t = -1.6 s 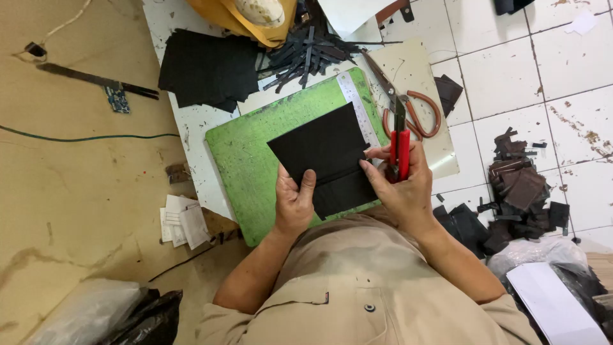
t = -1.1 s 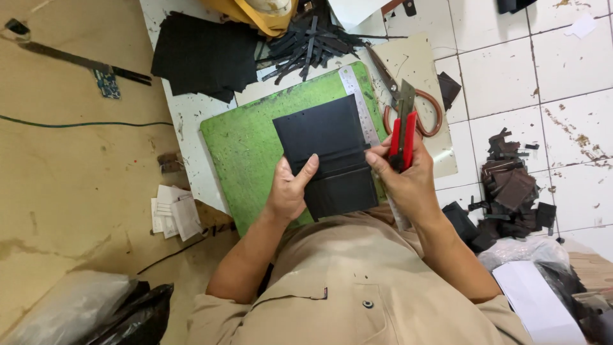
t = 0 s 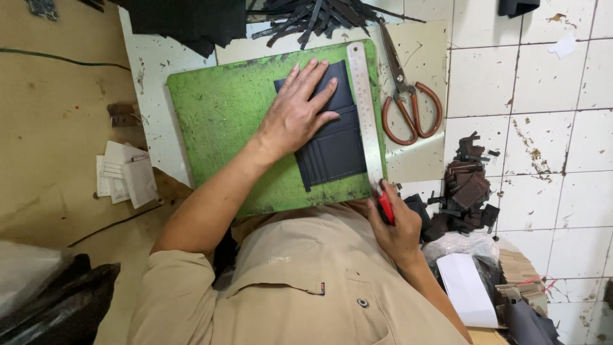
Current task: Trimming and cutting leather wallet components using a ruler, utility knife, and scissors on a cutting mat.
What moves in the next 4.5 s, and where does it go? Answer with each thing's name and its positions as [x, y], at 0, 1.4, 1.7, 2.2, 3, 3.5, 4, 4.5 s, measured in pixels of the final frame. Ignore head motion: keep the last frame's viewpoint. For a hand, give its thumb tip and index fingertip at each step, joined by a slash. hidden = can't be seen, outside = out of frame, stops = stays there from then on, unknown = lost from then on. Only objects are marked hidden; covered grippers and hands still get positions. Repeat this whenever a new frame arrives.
black leather wallet: [328, 129] [311, 122] stops
steel ruler: [368, 120] [342, 122] [342, 122] [344, 125] [344, 124] [343, 123] [345, 129] [345, 129]
red utility knife: [385, 204] [361, 201] [361, 202] [360, 201] [360, 202] [363, 201] [369, 158] [362, 152]
left hand: [337, 117]/[336, 80] [336, 108]/[335, 76] [335, 109]/[334, 77] [337, 108]/[336, 77] [346, 121]/[333, 77] [356, 158]/[340, 85] stops
right hand: [369, 204]/[384, 183] [355, 201]/[366, 181] [354, 201]/[367, 180] [357, 202]/[366, 181] [356, 203]/[366, 181] [357, 205]/[367, 181] [366, 181]/[377, 152] [362, 177]/[368, 147]

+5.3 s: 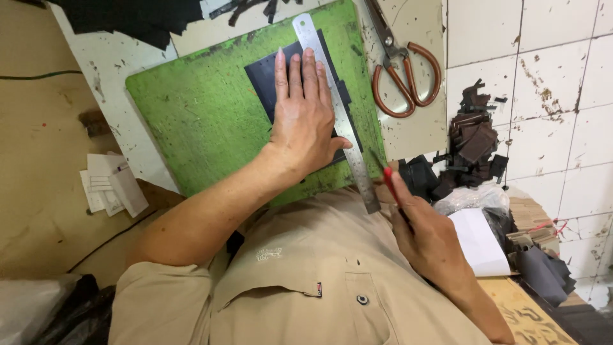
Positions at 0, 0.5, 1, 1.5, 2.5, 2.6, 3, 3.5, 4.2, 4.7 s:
red utility knife: [390, 182] [352, 131] [347, 129] [375, 177] [295, 37] [296, 39] [324, 88] [338, 103] [304, 45] [329, 101]
right hand: [395, 214]/[396, 176] [361, 163]/[362, 132] [363, 166]/[363, 131] [384, 212]/[383, 177] [335, 93]/[326, 45] [338, 95]/[328, 45] [353, 141]/[345, 98] [364, 143]/[354, 98] [338, 100]/[327, 51] [353, 148]/[347, 106]

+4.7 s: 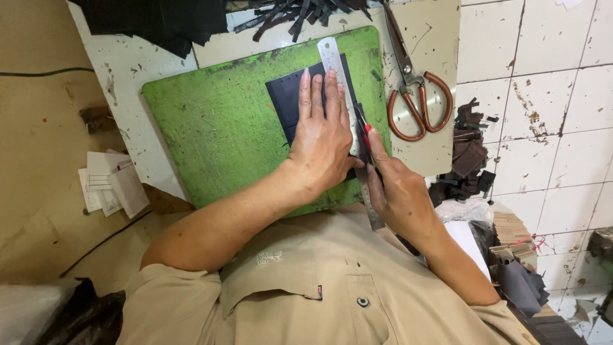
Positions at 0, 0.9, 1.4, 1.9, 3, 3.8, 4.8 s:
black leather wallet: [311, 123] [325, 134] [274, 159] [293, 140] [295, 150] [301, 151] [304, 155]
steel ruler: [351, 129] [385, 97] [301, 73] stops
red utility knife: [367, 137] [422, 194] [353, 236] stops
scissors with brown handles: [411, 80] [411, 80] [411, 80] [411, 80] [378, 208] [379, 211] [377, 215]
left hand: [360, 167]/[342, 92] [306, 135]/[271, 94] [214, 143]/[217, 136] [311, 168]/[285, 127] [305, 176]/[282, 134] [320, 183]/[295, 143] [321, 186]/[299, 153]
right hand: [368, 170]/[367, 130] [391, 158]/[421, 138] [344, 173]/[339, 144] [361, 140]/[355, 150] [362, 215]/[363, 210] [360, 204]/[364, 206] [361, 204]/[362, 210]

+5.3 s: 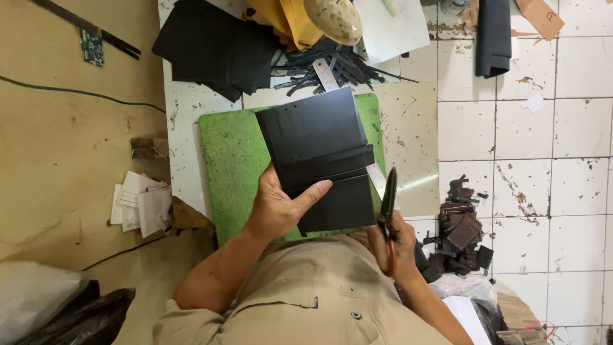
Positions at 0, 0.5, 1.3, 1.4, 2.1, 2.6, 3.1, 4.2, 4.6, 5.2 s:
black leather wallet: [318, 160] [314, 164] [328, 174] [325, 172] [328, 182] [328, 185] [329, 189] [319, 185] [291, 174] [291, 174]
scissors with brown handles: [386, 222] [374, 222] [375, 231] [375, 230] [379, 237] [379, 238] [380, 239] [402, 195] [410, 136] [405, 130]
left hand: [329, 182]/[315, 154] [317, 176]/[309, 154] [324, 179]/[320, 162] [306, 168]/[309, 168] [328, 174]/[331, 182] [328, 179]/[333, 182] [328, 178]/[335, 181] [316, 180]/[322, 177] [271, 196]/[264, 210] [342, 123]/[337, 122]
right hand: [372, 221]/[373, 230] [362, 228]/[358, 235] [362, 235]/[363, 239] [361, 236]/[362, 239] [360, 243]/[363, 242] [358, 241]/[364, 246] [362, 229]/[364, 238] [385, 198]/[395, 196] [408, 150]/[415, 134] [384, 172]/[386, 164]

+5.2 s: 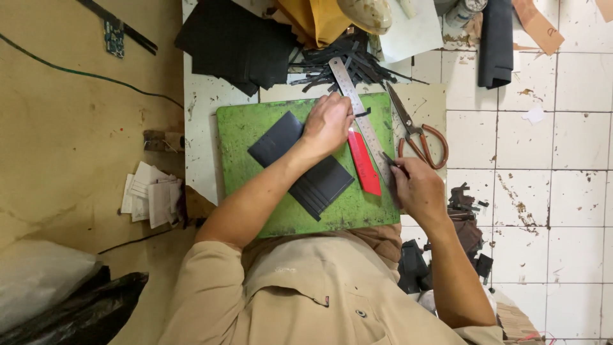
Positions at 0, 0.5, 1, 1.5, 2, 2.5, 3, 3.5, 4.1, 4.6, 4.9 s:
black leather wallet: [303, 167] [303, 167] [295, 185] [320, 163] [325, 155] [317, 152] stops
steel ruler: [365, 127] [362, 118] [364, 126] [384, 171] [392, 157] [360, 159] [360, 158] [360, 159] [360, 159] [360, 159] [359, 164]
red utility knife: [363, 160] [362, 144] [401, 179] [431, 249] [410, 231] [384, 225] [384, 225] [382, 225] stops
left hand: [352, 121]/[347, 119] [329, 148]/[330, 127] [310, 195]/[315, 160] [339, 142]/[333, 134] [343, 133]/[341, 118] [365, 156]/[362, 130] [365, 156]/[363, 130] [365, 157]/[363, 131] [366, 156]/[364, 129] [366, 156]/[364, 130] [374, 170]/[363, 131]
right hand: [392, 168]/[394, 162] [349, 163]/[369, 136] [386, 194]/[410, 182] [412, 242]/[424, 246] [396, 236]/[408, 212] [370, 235]/[380, 209] stops

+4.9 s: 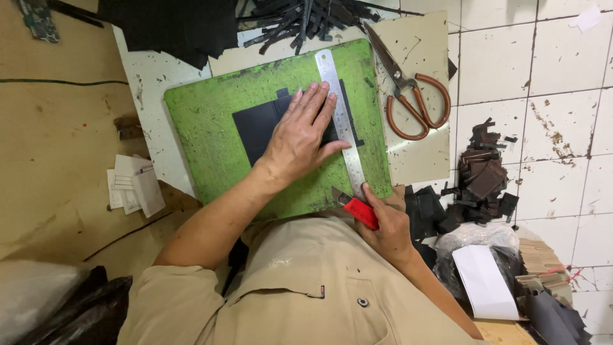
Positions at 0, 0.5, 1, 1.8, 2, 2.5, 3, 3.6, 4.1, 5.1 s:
black leather wallet: [291, 126] [291, 126] [291, 126] [291, 126] [291, 126] [291, 126] [291, 126] [291, 126] [293, 124] [295, 181]
steel ruler: [345, 130] [345, 140] [345, 140] [345, 140] [345, 140] [345, 140] [345, 140] [345, 140] [345, 138] [319, 146]
red utility knife: [359, 211] [392, 161] [348, 113] [380, 160] [356, 120] [354, 135] [380, 158] [351, 124] [377, 202] [350, 181]
left hand: [354, 145]/[337, 98] [353, 153]/[333, 100] [345, 152]/[333, 100] [351, 152]/[332, 100] [350, 152]/[332, 101] [349, 152]/[332, 100] [352, 153]/[333, 102] [348, 152]/[332, 101] [324, 158]/[304, 96] [274, 179]/[274, 174]
right hand: [360, 214]/[365, 189] [381, 176]/[399, 142] [347, 135]/[350, 94] [380, 188]/[384, 151] [358, 144]/[359, 104] [358, 169]/[356, 130] [379, 185]/[382, 146] [350, 155]/[349, 116] [354, 209]/[379, 182] [344, 191]/[355, 171]

